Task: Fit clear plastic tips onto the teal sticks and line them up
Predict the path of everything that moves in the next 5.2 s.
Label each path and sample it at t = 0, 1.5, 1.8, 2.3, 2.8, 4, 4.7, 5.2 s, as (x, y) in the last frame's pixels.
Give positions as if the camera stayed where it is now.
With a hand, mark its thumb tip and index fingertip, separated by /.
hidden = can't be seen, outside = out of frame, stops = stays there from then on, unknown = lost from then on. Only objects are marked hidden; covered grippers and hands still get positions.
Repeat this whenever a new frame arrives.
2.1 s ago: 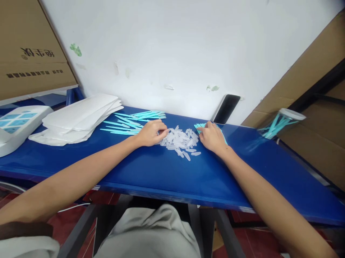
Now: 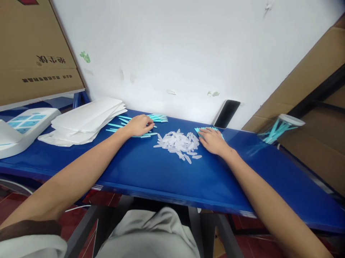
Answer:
first pair of teal sticks: (139, 135) (152, 134) (154, 134) (156, 133) (156, 134) (190, 132) (190, 130) (185, 123)
left hand: (153, 125)/(151, 129) (156, 136)/(156, 134) (155, 137)/(155, 136) (159, 133)/(159, 133) (157, 135)/(158, 135) (170, 113)/(171, 118) (172, 113)/(166, 128) (171, 114)/(167, 127)
right hand: (200, 136)/(198, 135) (200, 132)/(197, 138) (197, 133)/(195, 140) (193, 136)/(191, 142) (191, 137)/(190, 144) (188, 128)/(173, 131) (191, 132)/(181, 130) (190, 131)/(187, 132)

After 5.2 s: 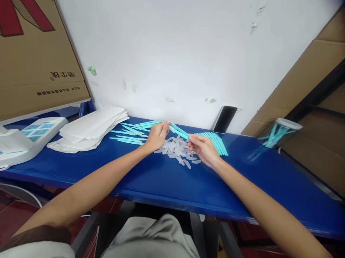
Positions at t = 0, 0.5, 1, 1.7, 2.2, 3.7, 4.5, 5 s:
first pair of teal sticks: (180, 131) (180, 136) (179, 136) (180, 141) (175, 138) (181, 136) (209, 132) (205, 138)
left hand: (170, 121)/(167, 134) (171, 122)/(169, 129) (175, 126)/(173, 132) (179, 133)/(180, 138) (175, 131)/(165, 138) (179, 129)/(169, 137) (176, 143)/(172, 144) (175, 140)/(173, 135)
right hand: (188, 137)/(187, 137) (188, 138)/(184, 137) (188, 139)/(183, 136) (186, 144)/(181, 140) (185, 144)/(178, 138) (194, 141)/(186, 137) (215, 136)/(212, 138) (213, 144)/(209, 146)

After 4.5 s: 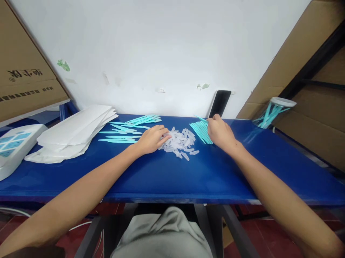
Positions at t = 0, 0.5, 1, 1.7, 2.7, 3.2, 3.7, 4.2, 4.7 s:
first pair of teal sticks: (204, 120) (201, 127) (201, 118) (202, 119) (203, 125) hidden hidden hidden hidden
second pair of teal sticks: (119, 140) (119, 140) (119, 140) (132, 139) (104, 142) (101, 145) (119, 143) (137, 122) (152, 128)
left hand: (171, 136)/(168, 138) (169, 133)/(167, 128) (148, 137)/(147, 134) (143, 141)/(142, 138) (147, 134)/(145, 138) (144, 138)/(139, 138) (154, 139)/(147, 143) (124, 89)/(132, 119) (157, 97)/(167, 118)
right hand: (211, 124)/(207, 127) (209, 133)/(206, 135) (208, 123)/(207, 124) (209, 125)/(204, 122) (205, 129)/(204, 128) (196, 132)/(202, 139) (192, 132)/(200, 139) (182, 140)/(185, 144) (171, 139)/(168, 144)

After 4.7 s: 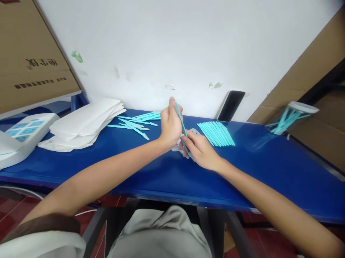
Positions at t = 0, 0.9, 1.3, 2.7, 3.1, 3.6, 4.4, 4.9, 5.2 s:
second pair of teal sticks: (181, 123) (175, 131) (176, 130) (215, 118) (214, 122) (213, 126) hidden hidden hidden
small bunch of teal sticks: (134, 128) (134, 128) (134, 128) (134, 128) (134, 128) (139, 130) (145, 132) stops
left hand: (170, 92)/(177, 115) (171, 126)/(166, 138) (168, 128)/(163, 139) (168, 129)/(156, 137) (175, 143)/(163, 143) (140, 132)/(143, 129) (146, 133)/(144, 132) stops
right hand: (180, 137)/(176, 143) (184, 137)/(175, 133) (186, 136)/(176, 135) (221, 120)/(219, 123) (222, 127)/(220, 132) (217, 128)/(219, 130) (207, 138)/(209, 142) (226, 130)/(225, 133) (223, 132)/(223, 136)

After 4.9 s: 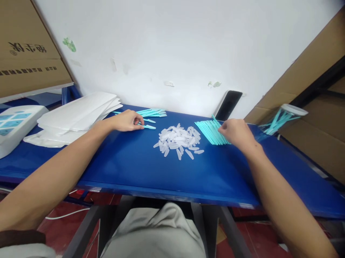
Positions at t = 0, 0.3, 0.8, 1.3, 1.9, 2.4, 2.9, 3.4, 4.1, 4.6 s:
small bunch of teal sticks: (144, 127) (144, 126) (145, 128) (149, 125) (147, 105) (182, 110) (183, 121) (184, 126) (182, 126) (182, 132)
left hand: (145, 129)/(142, 128) (145, 129)/(142, 128) (146, 131)/(142, 129) (150, 128)/(148, 128) (156, 100)/(150, 105) (181, 119)/(176, 121) (171, 120)/(166, 128) (174, 132)/(167, 139) (171, 130)/(168, 135) (173, 133)/(163, 138)
right hand: (223, 129)/(222, 132) (219, 131)/(219, 135) (207, 128)/(206, 132) (183, 142)/(188, 151) (186, 137)/(181, 137) (182, 136)/(173, 141) (183, 135)/(181, 143) (181, 136)/(179, 144) (185, 135)/(175, 133) (184, 137)/(173, 131)

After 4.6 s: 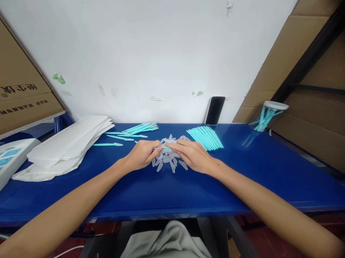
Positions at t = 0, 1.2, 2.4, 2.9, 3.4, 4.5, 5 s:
small bunch of teal sticks: (167, 148) (209, 125) (207, 129) (208, 127) (204, 129) hidden hidden
single teal stick: hidden (130, 148) (124, 153) (135, 146) (149, 136) (212, 118) (210, 127)
left hand: (163, 147)/(155, 154) (166, 154)/(156, 157) (155, 141)/(160, 137) (159, 143)/(162, 137) (157, 146)/(168, 141) (158, 142)/(159, 138) unknown
right hand: (175, 150)/(164, 145) (213, 128)/(209, 128) (213, 132)/(211, 134) (212, 131)/(208, 128) (202, 127)/(200, 122) (218, 123)/(216, 121) (212, 129)/(211, 128)

